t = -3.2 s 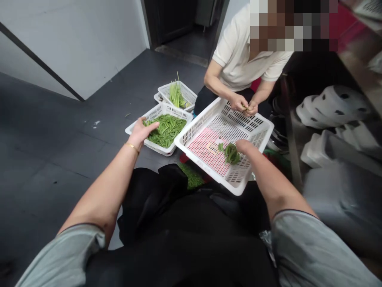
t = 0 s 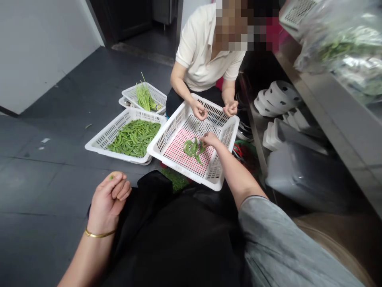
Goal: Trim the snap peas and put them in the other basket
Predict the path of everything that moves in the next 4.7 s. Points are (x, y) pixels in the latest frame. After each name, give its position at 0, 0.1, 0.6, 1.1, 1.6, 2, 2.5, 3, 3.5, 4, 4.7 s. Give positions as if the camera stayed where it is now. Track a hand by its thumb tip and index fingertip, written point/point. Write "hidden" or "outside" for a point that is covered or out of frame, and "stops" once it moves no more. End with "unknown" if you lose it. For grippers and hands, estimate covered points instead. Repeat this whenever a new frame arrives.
snap pea pod: (112, 177) (121, 175) hidden hidden hidden hidden hidden hidden hidden hidden hidden
snap pea pod: hidden hidden (170, 179) (170, 193) (162, 190) (170, 199) (126, 184) hidden hidden hidden hidden
snap pea pod: hidden hidden hidden hidden hidden hidden hidden hidden hidden (166, 186) (165, 206)
handful of snap peas: hidden hidden hidden hidden hidden hidden hidden (141, 187) (138, 189) (149, 186) (154, 197)
left hand: (124, 175)/(124, 177) (133, 175)/(136, 175) (170, 172)/(168, 174) (167, 181)/(168, 187) (156, 185)/(153, 188) (177, 206)/(170, 209) (122, 180)/(128, 183) (150, 179)/(156, 188) (155, 185)/(158, 185) (165, 183)/(159, 185) (170, 206)/(173, 197)
right hand: (198, 137)/(201, 140) (200, 135)/(202, 137) (185, 175)/(177, 168) (171, 178)/(171, 181) (170, 188)/(173, 189) (167, 191)/(173, 198) (189, 158)/(193, 159) (193, 151)/(195, 152) (188, 143)/(191, 146) (176, 192)/(178, 191) (189, 185)/(185, 176)

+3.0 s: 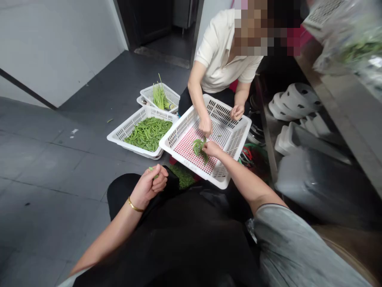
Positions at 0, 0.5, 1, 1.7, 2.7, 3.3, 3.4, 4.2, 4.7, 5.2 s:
snap pea pod: hidden hidden (174, 176) (172, 192) (153, 171) hidden hidden hidden hidden hidden
snap pea pod: hidden hidden hidden hidden hidden (174, 189) (174, 195) (175, 173) (145, 167) hidden
handful of snap peas: (153, 172) (150, 175) (160, 173) (163, 183) (152, 169) (160, 177) (160, 182) (155, 179) (141, 168) (152, 174)
left hand: (161, 167)/(166, 175) (165, 173)/(168, 174) (174, 172)/(168, 174) (176, 192)/(180, 186) (158, 163)/(161, 155) (176, 178)/(175, 180) (175, 183)/(175, 185) (171, 177)/(169, 177) (148, 159)/(151, 162) (158, 170)/(157, 166)
right hand: (202, 149)/(204, 151) (197, 140)/(200, 144) (183, 182)/(184, 181) (195, 177)/(192, 169) (196, 153)/(199, 152) (179, 177)/(180, 177) (178, 176)/(180, 179) (179, 171)/(181, 178) (192, 188)/(188, 181) unknown

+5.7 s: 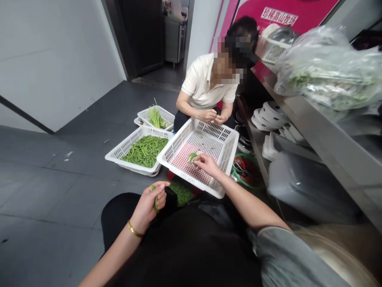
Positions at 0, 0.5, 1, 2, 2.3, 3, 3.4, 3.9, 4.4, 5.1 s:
snap pea pod: (192, 159) (178, 192) (180, 193) (183, 185) (179, 176) hidden hidden hidden hidden hidden
handful of snap peas: (155, 197) (167, 196) (171, 197) (166, 186) (168, 188) (153, 195) (155, 203) (167, 192) (164, 197) (166, 201)
left hand: (166, 185)/(169, 185) (180, 190)/(182, 192) (185, 190)/(183, 193) (180, 186)/(179, 184) (179, 179)/(177, 177) (164, 185)/(162, 192) (166, 191)/(169, 192) (178, 186)/(177, 191) (176, 187)/(174, 190) (179, 196)/(179, 197)
right hand: (193, 165)/(193, 166) (188, 182)/(185, 180) (185, 183)/(189, 188) (186, 186)/(192, 196) (184, 175)/(180, 180) (197, 171)/(197, 168) (198, 171)/(198, 168) (176, 193)/(178, 189) (182, 193)/(182, 195) (187, 191)/(184, 186)

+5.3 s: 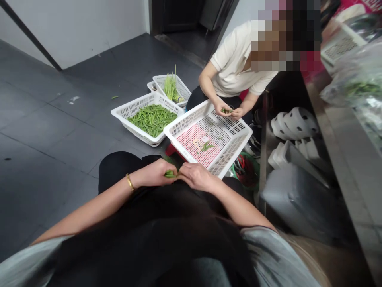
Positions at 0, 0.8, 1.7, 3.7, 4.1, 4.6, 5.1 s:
handful of snap peas: (169, 174) (153, 149) (159, 163) hidden hidden hidden hidden
left hand: (177, 180)/(174, 180) (161, 144)/(163, 141) (175, 157)/(174, 160) (122, 99)/(126, 102) (119, 165)/(115, 155) (123, 172)/(119, 162) (123, 169)/(122, 165)
right hand: (178, 177)/(181, 179) (202, 142)/(206, 143) (181, 171)/(181, 176) (192, 173)/(191, 176) (187, 169)/(192, 176) (209, 185)/(213, 189) (209, 158)/(209, 160)

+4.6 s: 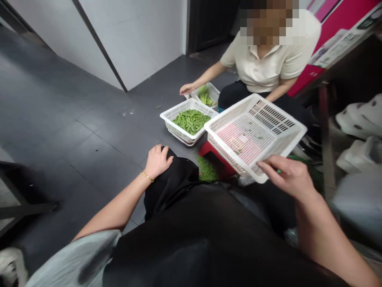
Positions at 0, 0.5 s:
right hand: (259, 167)/(264, 173) (254, 146)/(255, 149)

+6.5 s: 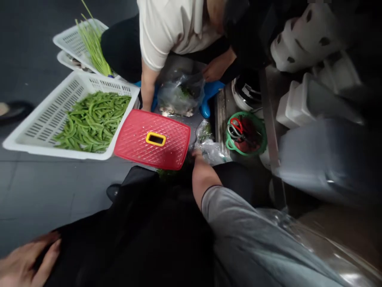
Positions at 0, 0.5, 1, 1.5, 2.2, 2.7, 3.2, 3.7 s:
snap pea pod: hidden hidden hidden (108, 268) outside outside outside outside

